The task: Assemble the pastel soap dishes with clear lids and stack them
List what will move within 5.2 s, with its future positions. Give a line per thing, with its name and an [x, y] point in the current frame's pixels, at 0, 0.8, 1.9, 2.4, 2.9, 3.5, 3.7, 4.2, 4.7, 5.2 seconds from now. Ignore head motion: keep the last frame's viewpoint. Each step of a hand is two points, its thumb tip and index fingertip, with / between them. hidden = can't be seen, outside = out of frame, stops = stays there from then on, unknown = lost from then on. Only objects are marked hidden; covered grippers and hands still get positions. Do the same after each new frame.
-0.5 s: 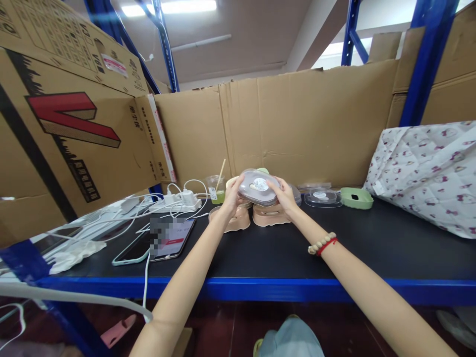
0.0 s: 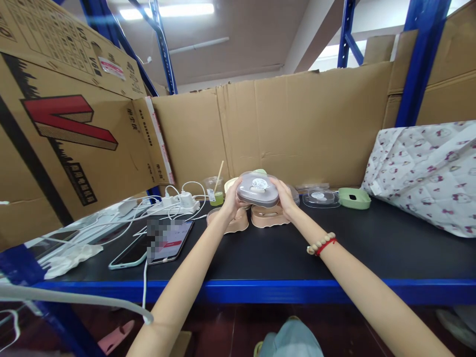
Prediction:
lavender soap dish with cream insert: [258, 190] [254, 195] [266, 196] [269, 202] [269, 207] stops
clear lid with round sticker: [258, 185] [254, 189] [266, 190] [269, 198] [269, 202] stops
green soap dish: [260, 173] [260, 173] [260, 173] [260, 173] [260, 173] [260, 173] [243, 180] [243, 180] [225, 168] [236, 168]
cream soap dish insert: [230, 184] [230, 184] [230, 184] [230, 184] [230, 184] [230, 184] [221, 186] [205, 173] [209, 171] [236, 169]
left hand: [243, 177]/[248, 180] [242, 179]/[244, 180] [253, 185]/[247, 182] [268, 209]/[265, 193] [232, 193]/[234, 190] [235, 193]/[236, 196] [231, 190]/[229, 187] [226, 183]/[220, 175] [234, 172]/[234, 170] [236, 175]/[232, 174]
right hand: [270, 178]/[266, 182] [258, 186]/[262, 174] [279, 179]/[276, 184] [279, 187]/[279, 189] [300, 185]/[298, 181] [258, 188]/[257, 182] [247, 188]/[254, 175] [246, 192]/[253, 186] [239, 186]/[246, 170] [239, 188]/[248, 162]

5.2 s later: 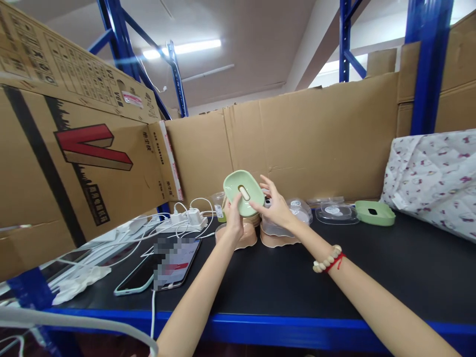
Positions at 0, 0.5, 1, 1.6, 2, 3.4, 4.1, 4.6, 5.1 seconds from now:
green soap dish: [244, 192] [252, 198] [256, 200] [249, 205] [252, 206] [264, 204] [265, 201] [259, 196] [260, 201]
cream soap dish insert: [244, 193] [255, 198] [257, 201] [249, 204] [252, 204] [265, 206] hidden hidden hidden
clear lid with round sticker: [335, 211] [335, 211] [335, 211] [335, 211] [332, 212] [264, 197] [265, 195] [258, 191] [258, 192]
left hand: [244, 192]/[240, 190] [250, 190]/[247, 192] [253, 191]/[250, 193] [238, 199]/[240, 198] [240, 198]/[242, 198] [252, 189]/[256, 190] [262, 191]/[259, 190] [253, 185]/[254, 186] [246, 184]/[258, 186]
right hand: [247, 205]/[255, 178] [256, 195]/[257, 191] [261, 189]/[258, 196] [322, 208]/[325, 196] [317, 210]/[305, 200] [268, 190]/[269, 180] [267, 199]/[265, 176] [260, 209]/[263, 181] [260, 211]/[261, 186]

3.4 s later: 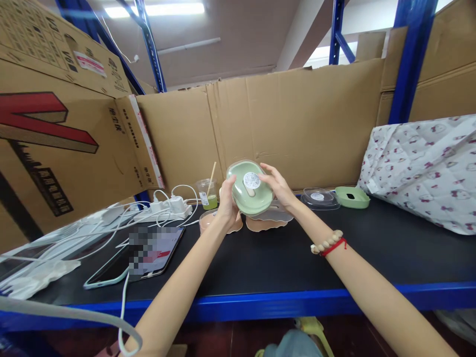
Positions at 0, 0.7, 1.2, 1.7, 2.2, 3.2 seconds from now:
green soap dish: [250, 189] [250, 186] [244, 181] [245, 186] stops
cream soap dish insert: [251, 191] hidden hidden hidden [244, 184] [245, 185]
left hand: [237, 174]/[242, 175] [247, 176]/[245, 176] [238, 170]/[239, 171] [230, 168]/[244, 171] [234, 169]/[244, 173] [236, 167]/[244, 170]
right hand: [254, 175]/[256, 166] [252, 184]/[251, 161] [245, 194]/[249, 166] [244, 196]/[247, 171] stops

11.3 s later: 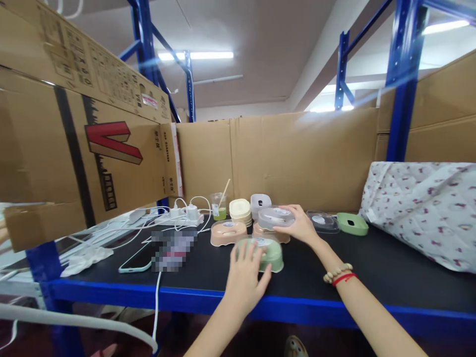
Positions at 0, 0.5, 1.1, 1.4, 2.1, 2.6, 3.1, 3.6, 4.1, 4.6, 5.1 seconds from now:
lavender soap dish with cream insert: [276, 218] [277, 251] [283, 253] stops
clear lid with round sticker: [276, 213] [278, 244] [284, 246] stops
green soap dish: [260, 256] [232, 248] stops
clear lid with round sticker: [261, 247] [233, 240] stops
lavender soap dish: [260, 202] [260, 202] [260, 202] [260, 202] [262, 205] [253, 193] [254, 205] [243, 203] [247, 208] [249, 208] [253, 213]
cream soap dish insert: [239, 207] [239, 207] [239, 207] [239, 207] [244, 213] [241, 203] [254, 207] [242, 204] [247, 208] [249, 208] [253, 212]
clear lid with round sticker: [321, 220] [321, 220] [321, 220] [321, 220] [321, 220] [321, 220] [321, 220] [321, 220] [319, 218] [315, 202] [251, 199]
left hand: [266, 265]/[265, 250] [234, 250]/[235, 247] [245, 218]/[243, 232] [236, 204]/[236, 203] [235, 208]/[233, 199] [234, 196]/[234, 191] [249, 193]/[247, 196] [235, 194]/[237, 194] [239, 199]/[240, 198] [242, 200]/[244, 197] [243, 193]/[251, 198]
right hand: [272, 228]/[276, 210] [281, 262]/[274, 236] [276, 237]/[276, 231] [262, 216]/[260, 207] [257, 215]/[260, 207] [250, 207]/[252, 197] [252, 193]/[255, 194] [284, 206]/[288, 202] [305, 223]/[318, 214] [317, 197]/[313, 188] [251, 205]/[251, 200]

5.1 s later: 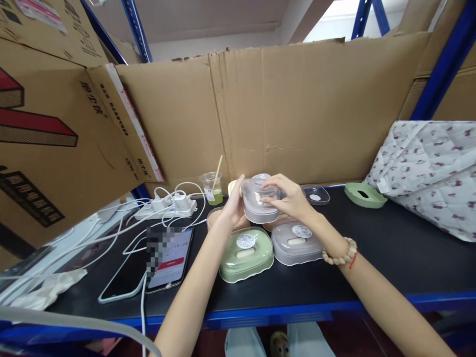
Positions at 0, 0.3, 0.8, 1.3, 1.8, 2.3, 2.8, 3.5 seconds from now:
lavender soap dish: [260, 201] [258, 202] [260, 204] [259, 203] [257, 195] [257, 189] [266, 194] [260, 185]
cream soap dish insert: [258, 198] [254, 198] [259, 203] [257, 201] [256, 195] [256, 188] [263, 193] [259, 184]
clear lid with round sticker: [261, 190] [258, 195] [262, 197] [261, 196] [257, 190] [259, 186] [268, 186] [262, 179]
left hand: [246, 178]/[258, 184] [248, 180]/[252, 183] [252, 179]/[256, 182] [253, 178]/[254, 179] [249, 173]/[252, 177] [255, 170]/[253, 177] [253, 172]/[255, 179] [246, 172]/[250, 174]
right hand: [261, 197]/[260, 190] [254, 214]/[250, 190] [255, 220]/[252, 181] [257, 221]/[251, 183] [260, 195]/[261, 168] [262, 192]/[257, 179] [272, 184]/[261, 179] [272, 184]/[267, 173]

